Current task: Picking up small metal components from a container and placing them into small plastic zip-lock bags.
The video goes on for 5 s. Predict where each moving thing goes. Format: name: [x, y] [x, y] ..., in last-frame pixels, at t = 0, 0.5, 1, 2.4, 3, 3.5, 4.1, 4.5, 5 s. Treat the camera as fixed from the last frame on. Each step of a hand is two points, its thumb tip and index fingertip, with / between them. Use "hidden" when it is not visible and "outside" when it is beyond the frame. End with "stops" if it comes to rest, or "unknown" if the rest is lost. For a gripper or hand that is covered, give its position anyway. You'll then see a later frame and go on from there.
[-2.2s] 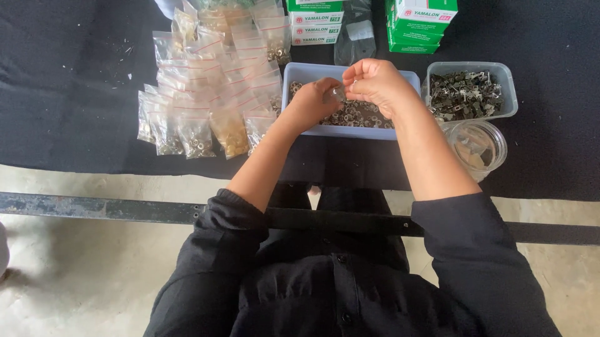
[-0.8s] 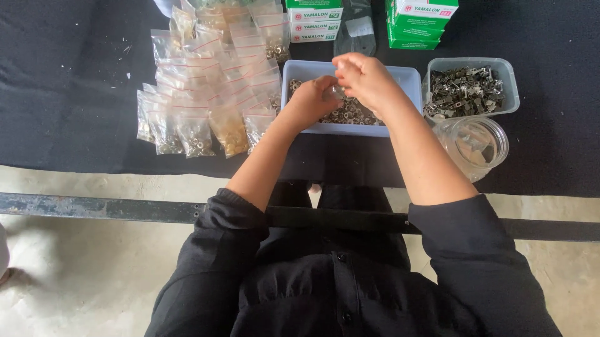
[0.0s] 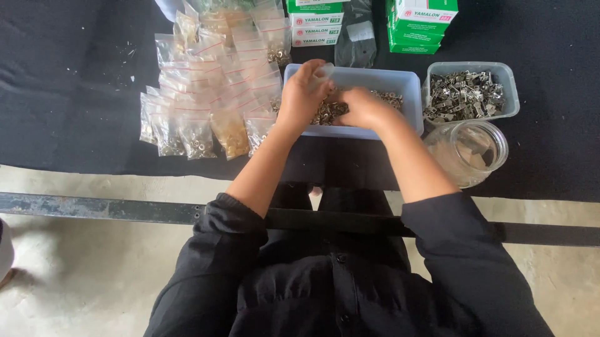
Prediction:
small clear zip-lock bag: [322, 75] [326, 81] [332, 86] [334, 94] [337, 98] stops
handful of small silver metal rings: hidden hidden hidden [367, 104] [367, 94] [350, 94] [346, 93] [349, 92] hidden
left hand: [331, 84]/[322, 64] [334, 92]/[328, 72] [338, 100]/[334, 78] [339, 109]/[331, 84] [336, 113]/[331, 88] [337, 112]/[333, 91] stops
right hand: [333, 123]/[329, 103] [358, 112]/[356, 109] [367, 113]/[357, 111] [362, 96]/[360, 90] [368, 82]/[361, 80] [354, 91]/[349, 83] [347, 93]/[342, 86] [351, 94]/[342, 89] [350, 96]/[341, 87]

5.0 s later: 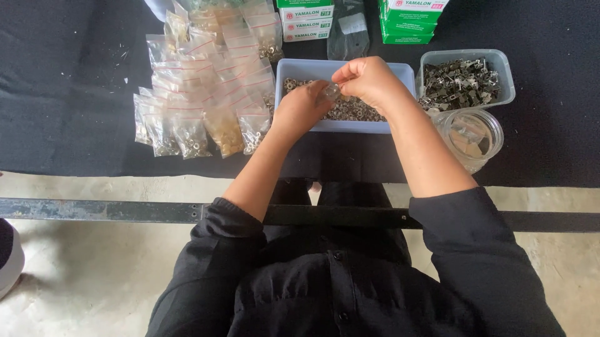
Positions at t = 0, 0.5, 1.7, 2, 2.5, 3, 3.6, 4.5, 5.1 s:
small clear zip-lock bag: [330, 93] [330, 92] [323, 95] [315, 79] [332, 123] [353, 168] [357, 232] [321, 250] [290, 173]
left hand: [331, 103]/[328, 87] [330, 103]/[327, 87] [330, 104]/[326, 88] [322, 79]/[323, 67] [316, 105]/[327, 72] [354, 212]/[359, 168] [344, 258]/[358, 247] [333, 265]/[343, 241] [281, 174]/[295, 176]
right hand: [343, 89]/[334, 81] [342, 85]/[333, 81] [356, 50]/[329, 40] [369, 59]/[352, 55] [337, 107]/[338, 95] [368, 157]/[378, 146] [378, 220]/[386, 216] [330, 252]/[340, 248] [380, 208]/[378, 203]

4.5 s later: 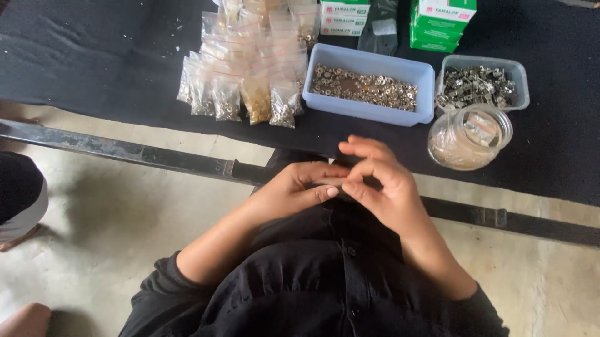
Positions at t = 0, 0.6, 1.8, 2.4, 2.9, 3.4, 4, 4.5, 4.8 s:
small clear zip-lock bag: [333, 182] [314, 120] hidden hidden hidden hidden hidden hidden hidden
small clear zip-lock bag: hidden hidden hidden hidden hidden hidden hidden [419, 132] [354, 150]
left hand: [342, 191]/[353, 176] [307, 119]/[318, 124] [294, 16]/outside [289, 173]/[269, 133] [296, 168]/[282, 131] [293, 167]/[287, 141] [291, 165]/[286, 144] [345, 158]/[353, 129] [340, 141]/[346, 140]
right hand: [340, 185]/[349, 184] [388, 181]/[386, 177] [387, 176]/[385, 178] [521, 135]/[523, 131] [484, 136]/[488, 127] [488, 134]/[490, 136] [486, 142]/[486, 143] [436, 135]/[425, 118] [391, 136]/[377, 129]

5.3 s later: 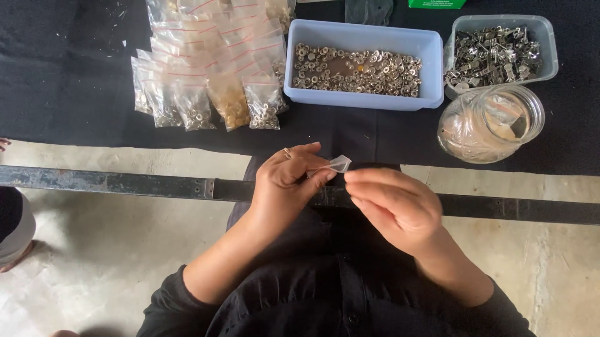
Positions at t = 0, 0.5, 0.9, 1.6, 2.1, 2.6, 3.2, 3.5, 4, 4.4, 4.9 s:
small clear zip-lock bag: [336, 166] [334, 183] [342, 186] [341, 202] [325, 220] [306, 189] [301, 191] [301, 192] [298, 90] [335, 38] [342, 56]
left hand: [339, 172]/[324, 174] [342, 187]/[332, 183] [349, 192]/[348, 180] [340, 211]/[359, 185] [329, 243]/[349, 224] [308, 191]/[324, 167] [302, 189]/[317, 168] [301, 189]/[317, 168] [300, 93]/[299, 60] [346, 50]/[337, 17] [349, 70]/[345, 40]
right hand: [353, 191]/[350, 186] [345, 183]/[339, 182] [350, 192]/[343, 189] [341, 216]/[340, 223] [332, 254]/[357, 243] [404, 68]/[402, 78] [395, 57]/[391, 55] [360, 83]/[373, 66] [360, 93]/[365, 73] [374, 79]/[367, 72] [382, 48]/[376, 42]

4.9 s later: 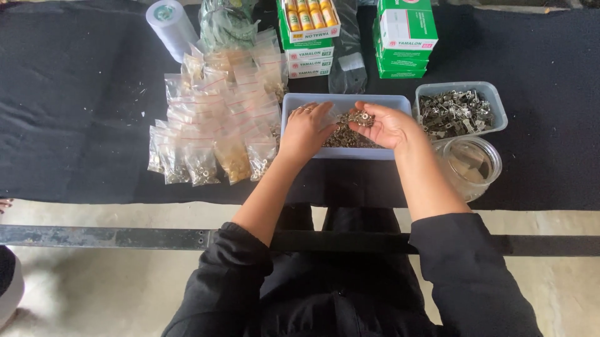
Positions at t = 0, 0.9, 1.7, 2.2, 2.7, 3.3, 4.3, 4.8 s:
handful of small silver metal rings: [361, 118] [367, 124] [351, 105] [346, 110] [344, 107] stops
right hand: [362, 108]/[356, 104] [363, 113]/[360, 109] [344, 109]/[342, 97] [341, 109]/[337, 99] [341, 109]/[337, 101] [339, 109]/[335, 99] [341, 113]/[337, 102] [342, 114]/[335, 102]

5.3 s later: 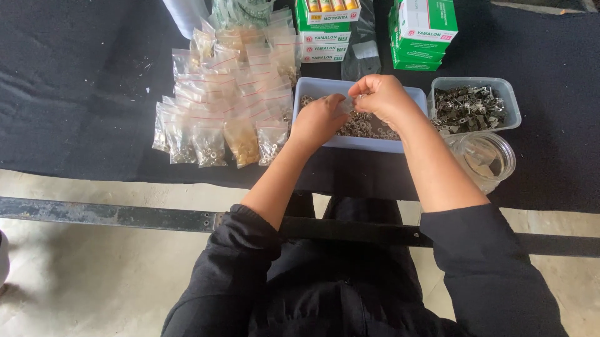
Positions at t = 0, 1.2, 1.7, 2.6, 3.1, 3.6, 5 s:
handful of small silver metal rings: hidden hidden hidden hidden hidden [370, 108] [357, 99]
right hand: [358, 102]/[350, 92] [354, 93]/[347, 84] [372, 58]/[339, 64] [350, 136]/[350, 121] [367, 116]/[363, 106] [370, 113]/[366, 100] [356, 102]/[352, 90]

